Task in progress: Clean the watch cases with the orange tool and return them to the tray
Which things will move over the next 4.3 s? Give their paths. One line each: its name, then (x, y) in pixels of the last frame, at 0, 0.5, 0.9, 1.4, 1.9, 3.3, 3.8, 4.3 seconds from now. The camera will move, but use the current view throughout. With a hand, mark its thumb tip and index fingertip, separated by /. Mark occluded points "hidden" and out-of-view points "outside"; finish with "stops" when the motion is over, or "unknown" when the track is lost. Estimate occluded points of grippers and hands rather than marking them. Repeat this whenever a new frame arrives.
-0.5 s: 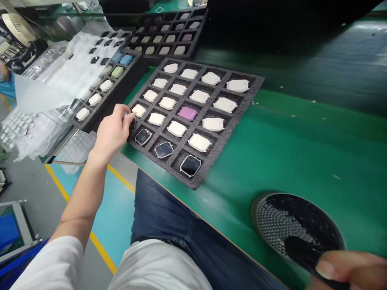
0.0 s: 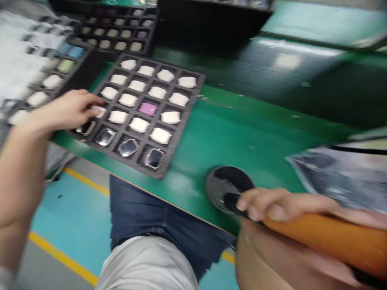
orange electric screwdriver: hidden outside outside outside (332, 236) outside outside (376, 267)
white watch case: (99, 111) (183, 199) (196, 198) (197, 202) (199, 202) (200, 201) (200, 200) (197, 205)
left hand: (104, 100)/(103, 108) (180, 196)/(188, 192) (199, 203)/(202, 194) (200, 208)/(209, 204) (200, 209)/(207, 202) (197, 208)/(207, 203) (196, 209)/(204, 204) (203, 220)/(206, 209)

